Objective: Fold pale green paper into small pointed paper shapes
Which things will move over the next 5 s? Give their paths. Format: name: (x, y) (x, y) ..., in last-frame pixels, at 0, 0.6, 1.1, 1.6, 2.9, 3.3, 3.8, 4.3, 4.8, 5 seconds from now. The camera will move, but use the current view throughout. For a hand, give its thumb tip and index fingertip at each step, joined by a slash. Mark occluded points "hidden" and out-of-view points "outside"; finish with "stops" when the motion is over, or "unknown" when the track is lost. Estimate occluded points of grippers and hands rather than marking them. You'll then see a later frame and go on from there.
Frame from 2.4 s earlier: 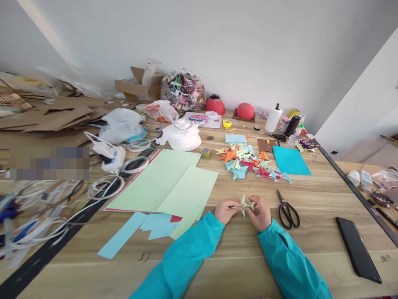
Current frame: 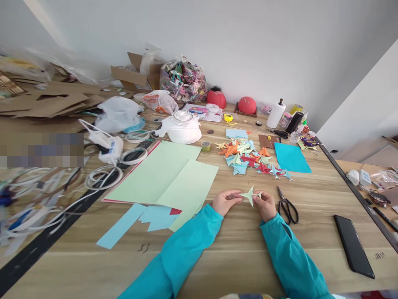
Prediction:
small pale green pointed paper shape: (249, 196) (249, 196) (250, 195) (247, 198) (249, 196) (284, 172) stops
left hand: (243, 200)/(242, 193) (241, 197)/(241, 197) (242, 199)/(241, 192) (242, 198)/(242, 199) (241, 197)/(242, 191) (242, 196)/(242, 195) (242, 196)/(242, 198) (242, 198)/(243, 200) (199, 183)/(192, 174) (185, 183)/(176, 172)
right hand: (253, 197)/(254, 196) (252, 197)/(253, 196) (253, 196)/(255, 195) (250, 200)/(251, 198) (257, 199)/(255, 198) (289, 175)/(289, 175) (270, 188)/(270, 189) (250, 206)/(247, 207) stops

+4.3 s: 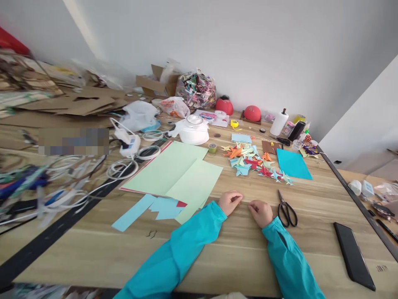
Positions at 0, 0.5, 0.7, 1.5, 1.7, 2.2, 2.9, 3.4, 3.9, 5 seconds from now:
pale green paper sheet: (197, 183) (198, 182) (197, 181) (236, 195) (239, 205) (239, 200) (241, 199) (241, 201) stops
left hand: (243, 197)/(244, 199) (204, 181)/(199, 172) (191, 181)/(184, 170) (228, 193)/(225, 187) (227, 201)/(226, 194) (226, 207)/(227, 207) (229, 202)/(228, 196) (241, 215)/(245, 204) stops
right hand: (251, 206)/(248, 208) (250, 207)/(247, 208) (250, 208)/(247, 209) (254, 205)/(260, 190) (253, 207)/(249, 200) (252, 210)/(247, 207) (255, 201)/(259, 195) (254, 202)/(255, 197) stops

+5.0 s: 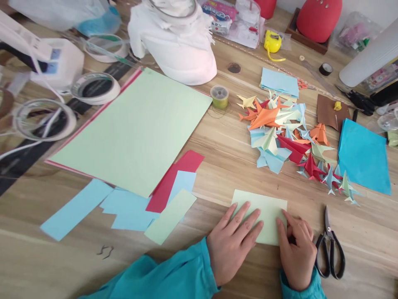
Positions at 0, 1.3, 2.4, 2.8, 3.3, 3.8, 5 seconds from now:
left hand: (255, 238)/(263, 225) (255, 237)/(263, 226) (254, 235)/(262, 225) (256, 237)/(264, 225) (257, 238)/(263, 225) (260, 255)/(264, 224) (258, 233)/(268, 207)
right hand: (279, 223)/(282, 213) (279, 223)/(282, 213) (279, 223)/(283, 212) (280, 223)/(281, 212) (281, 223)/(280, 212) (276, 223)/(281, 212) (267, 228)/(281, 210)

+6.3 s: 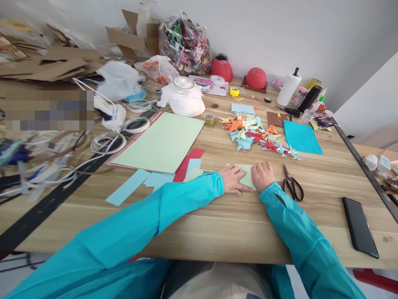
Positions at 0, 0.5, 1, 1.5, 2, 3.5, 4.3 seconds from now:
pale green paper sheet: (244, 177) (243, 177) (244, 172) (248, 168) (247, 167) (240, 168) (238, 166)
left hand: (242, 196)/(251, 188) (231, 202)/(241, 190) (224, 196)/(233, 185) (247, 191)/(247, 178) (242, 183)/(244, 180) (245, 177)/(246, 176) (241, 174)/(242, 175)
right hand: (255, 169)/(254, 172) (254, 169)/(255, 171) (260, 166)/(259, 165) (247, 183)/(245, 177) (263, 178)/(261, 183) (257, 178)/(254, 178) (262, 175)/(258, 173)

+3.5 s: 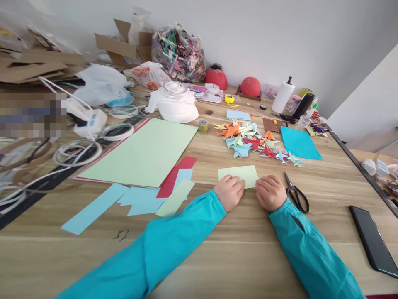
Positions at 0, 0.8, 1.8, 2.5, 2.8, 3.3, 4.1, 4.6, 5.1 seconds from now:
pale green paper sheet: (238, 177) (236, 175) (250, 172) (239, 175) (236, 177) (234, 176) (245, 174) (251, 169) (244, 176)
left hand: (244, 188)/(245, 187) (239, 185)/(240, 185) (235, 181)/(235, 180) (245, 189)/(246, 187) (245, 191)/(245, 191) (242, 187)/(242, 188) (236, 185)/(236, 186) (228, 179)/(229, 178) (243, 192)/(244, 192)
right hand: (257, 187)/(254, 188) (263, 184)/(259, 182) (263, 182)/(257, 180) (252, 188)/(245, 187) (251, 190)/(246, 189) (254, 189)/(248, 187) (262, 184)/(255, 183) (266, 182)/(259, 180) (250, 192)/(243, 191)

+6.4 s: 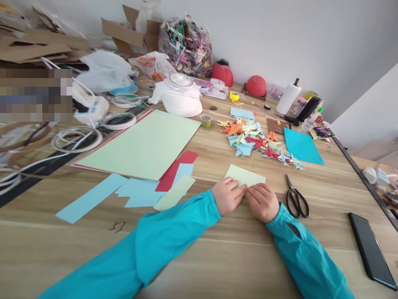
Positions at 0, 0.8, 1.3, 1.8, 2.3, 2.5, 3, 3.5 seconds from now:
pale green paper sheet: (246, 178) (254, 173) (246, 193) (248, 202) (247, 204) (247, 205) (244, 189) (246, 189)
left hand: (245, 192)/(247, 190) (230, 171)/(234, 163) (238, 177)/(232, 187) (243, 179)/(235, 191) (244, 183)/(246, 180) (245, 183)/(246, 181) (239, 183)/(243, 178) (236, 187)/(245, 187)
right hand: (249, 196)/(243, 195) (269, 180)/(268, 180) (261, 185)/(258, 185) (259, 187)/(255, 184) (261, 188)/(263, 183) (261, 188)/(262, 184) (266, 187)/(265, 182) (268, 179)/(261, 178)

